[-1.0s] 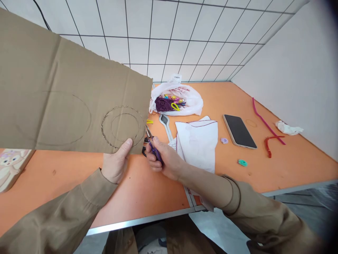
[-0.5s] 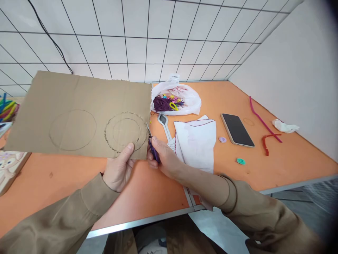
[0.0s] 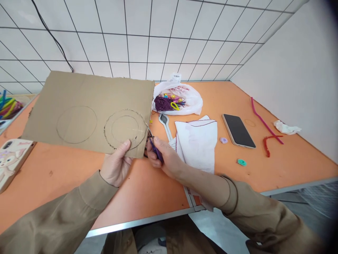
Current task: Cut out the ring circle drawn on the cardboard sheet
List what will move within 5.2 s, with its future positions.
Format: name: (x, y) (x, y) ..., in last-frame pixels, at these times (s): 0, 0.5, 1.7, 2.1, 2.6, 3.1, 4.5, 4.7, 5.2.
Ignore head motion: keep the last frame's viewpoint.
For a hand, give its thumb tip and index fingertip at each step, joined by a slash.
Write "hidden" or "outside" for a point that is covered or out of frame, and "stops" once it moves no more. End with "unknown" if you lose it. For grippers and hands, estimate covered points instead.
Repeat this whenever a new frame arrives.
brown cardboard sheet with drawn circles: (95, 111) (116, 108) (125, 107) (124, 107) (125, 109) (125, 103) (115, 105) (99, 97) (111, 102)
purple thread snips: (154, 145) (159, 142) (147, 155) (145, 154) (145, 154) (145, 155) (147, 143) (151, 142) (151, 141)
left hand: (129, 138)/(124, 126) (117, 137)/(119, 121) (119, 142)/(119, 119) (115, 140)/(116, 119) (118, 144)/(121, 121) (118, 144)/(120, 121) (120, 136)/(122, 119) (121, 136)/(117, 117) (122, 137)/(121, 119)
right hand: (153, 136)/(150, 150) (162, 135)/(156, 155) (144, 150)/(152, 165) (144, 152)/(150, 165) (143, 155)/(151, 164) (144, 159)/(150, 161) (149, 144)/(151, 155) (153, 138)/(152, 152) (152, 139)/(152, 153)

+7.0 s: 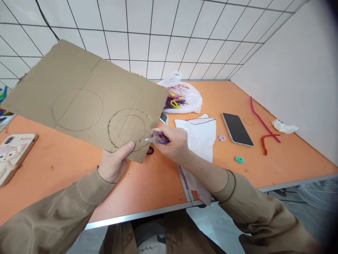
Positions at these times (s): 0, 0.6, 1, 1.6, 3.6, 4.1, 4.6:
brown cardboard sheet with drawn circles: (95, 100) (101, 105) (101, 102) (77, 100) (75, 110) (73, 109) (72, 107)
purple thread snips: (159, 138) (155, 140) (168, 127) (156, 129) (155, 123) stops
left hand: (135, 141)/(127, 121) (136, 141)/(126, 121) (137, 143)/(129, 123) (126, 133)/(116, 118) (138, 143)/(135, 128) stops
right hand: (156, 133)/(154, 137) (159, 134)/(153, 136) (159, 132)/(160, 136) (158, 131)/(151, 138) (157, 122)/(155, 138) stops

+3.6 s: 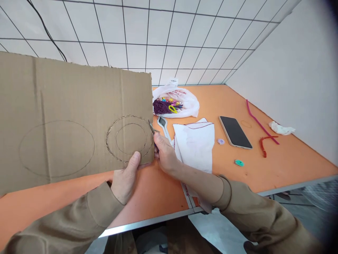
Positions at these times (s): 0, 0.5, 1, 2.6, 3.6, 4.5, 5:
brown cardboard sheet with drawn circles: (74, 121) (73, 120) (71, 119) (78, 115) (81, 113) (81, 112) (84, 113)
right hand: (155, 131)/(154, 146) (153, 131)/(153, 145) (154, 132)/(154, 146) (156, 132)/(159, 146) stops

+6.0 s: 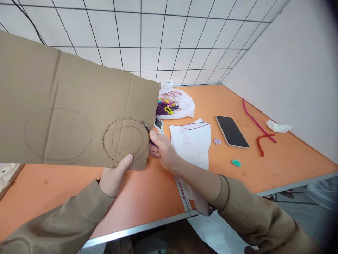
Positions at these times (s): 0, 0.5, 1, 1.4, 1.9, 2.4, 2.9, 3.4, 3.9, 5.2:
brown cardboard sheet with drawn circles: (78, 110) (84, 105) (82, 109) (80, 108) (86, 108) (89, 107) (87, 107) (89, 105) (85, 102) (112, 125)
purple thread snips: (149, 132) (153, 139) (151, 131) (150, 131) (148, 131) (151, 131) (150, 131) (151, 138) (150, 133) (142, 152)
left hand: (133, 152)/(135, 155) (134, 150)/(136, 153) (135, 154)/(139, 161) (134, 155)/(138, 160) (127, 149)/(121, 133) (131, 150)/(126, 134) (128, 151)/(125, 136) (126, 148)/(119, 131) (125, 147)/(117, 130) (117, 143)/(120, 134)
right hand: (150, 129)/(156, 145) (151, 129)/(155, 145) (151, 130)/(157, 144) (151, 130)/(157, 144) (148, 129)/(156, 143) (153, 130)/(157, 143) (151, 130)/(158, 144) (150, 129)/(155, 145) (151, 131)/(154, 146) (143, 140)/(142, 141)

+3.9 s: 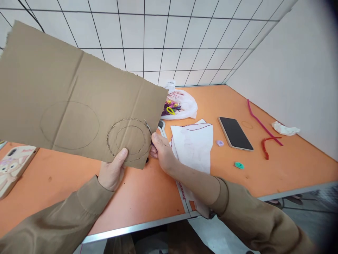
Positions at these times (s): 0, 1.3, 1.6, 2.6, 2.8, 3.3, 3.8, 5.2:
brown cardboard sheet with drawn circles: (89, 103) (114, 125) (114, 127) (110, 128) (110, 129) (109, 127) (107, 127) (106, 125)
purple thread snips: (151, 133) (143, 152) (137, 159) (133, 161) (131, 160) (134, 161) (137, 158) (138, 157)
left hand: (126, 146)/(118, 130) (118, 143)/(122, 134) (115, 147)/(118, 138) (113, 150)/(115, 137) (113, 150)/(114, 137) (115, 151)/(112, 134) stops
right hand: (152, 132)/(155, 146) (144, 140)/(143, 141) (142, 148)/(143, 152) (141, 149)/(142, 153) (138, 151)/(141, 152) (139, 152)/(143, 157) (141, 146)/(146, 150) (141, 145)/(141, 148)

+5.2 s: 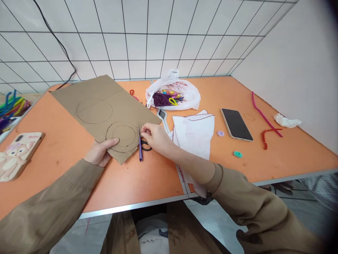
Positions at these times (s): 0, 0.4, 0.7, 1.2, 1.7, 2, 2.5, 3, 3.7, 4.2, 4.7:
brown cardboard sheet with drawn circles: (109, 113) (102, 108) (96, 107) (91, 96) (84, 86) (85, 87) (88, 106) (85, 100) (79, 86) (86, 88) (84, 94)
purple thread snips: (140, 145) (141, 138) (138, 130) (144, 125) (146, 123) (146, 123) (144, 125) (145, 122) (145, 123) (145, 125) (144, 134)
left hand: (121, 138)/(115, 123) (121, 134)/(114, 120) (117, 131)/(110, 119) (122, 134)/(112, 119) (123, 136)/(115, 120) (124, 136)/(117, 121) (124, 133)/(116, 122) (125, 135)/(114, 122) (122, 137)/(111, 121) (122, 134)/(111, 118) (118, 141)/(119, 138)
right hand: (143, 133)/(143, 136) (137, 140)/(146, 140) (138, 140)/(145, 137) (146, 133)/(147, 128) (146, 125)/(147, 135) (145, 127)/(148, 135) (143, 127)/(145, 129) (145, 125)/(148, 132) (145, 127)/(146, 131) (145, 127)/(147, 132) (142, 130)/(143, 135)

